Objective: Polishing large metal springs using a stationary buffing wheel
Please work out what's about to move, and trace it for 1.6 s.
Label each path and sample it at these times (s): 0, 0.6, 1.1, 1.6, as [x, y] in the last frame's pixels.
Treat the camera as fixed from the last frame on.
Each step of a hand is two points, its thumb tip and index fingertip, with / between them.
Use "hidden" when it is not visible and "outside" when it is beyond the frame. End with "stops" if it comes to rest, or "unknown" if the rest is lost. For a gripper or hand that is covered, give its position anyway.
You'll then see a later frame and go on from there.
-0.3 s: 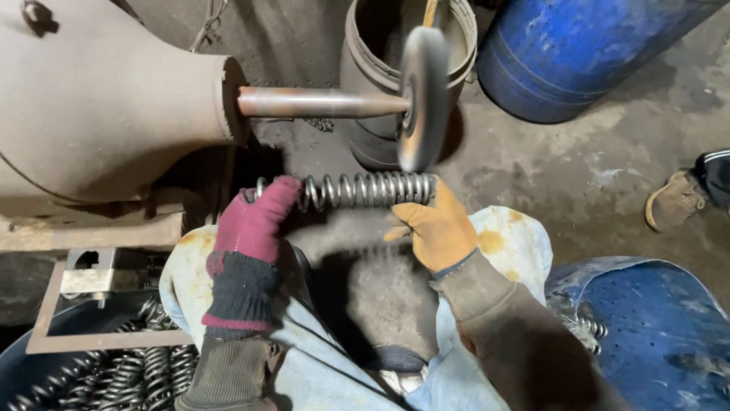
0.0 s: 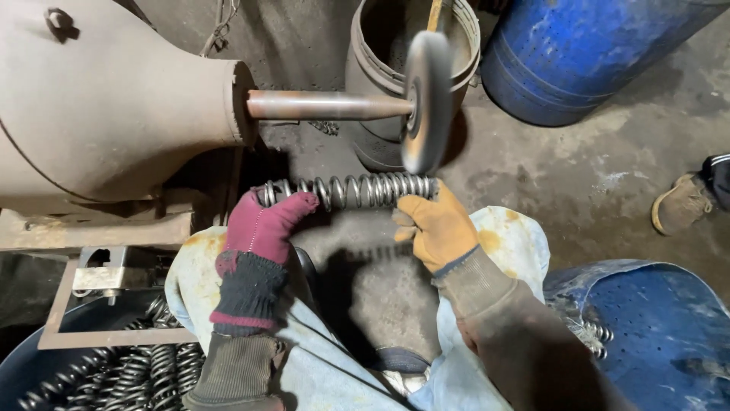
left hand: [303, 183]/[282, 182] [285, 183]/[274, 186] [311, 202]/[265, 191] [304, 202]/[278, 177]
right hand: [401, 198]/[406, 194] [399, 198]/[403, 192] [400, 200]/[405, 197] [406, 216]/[408, 217]

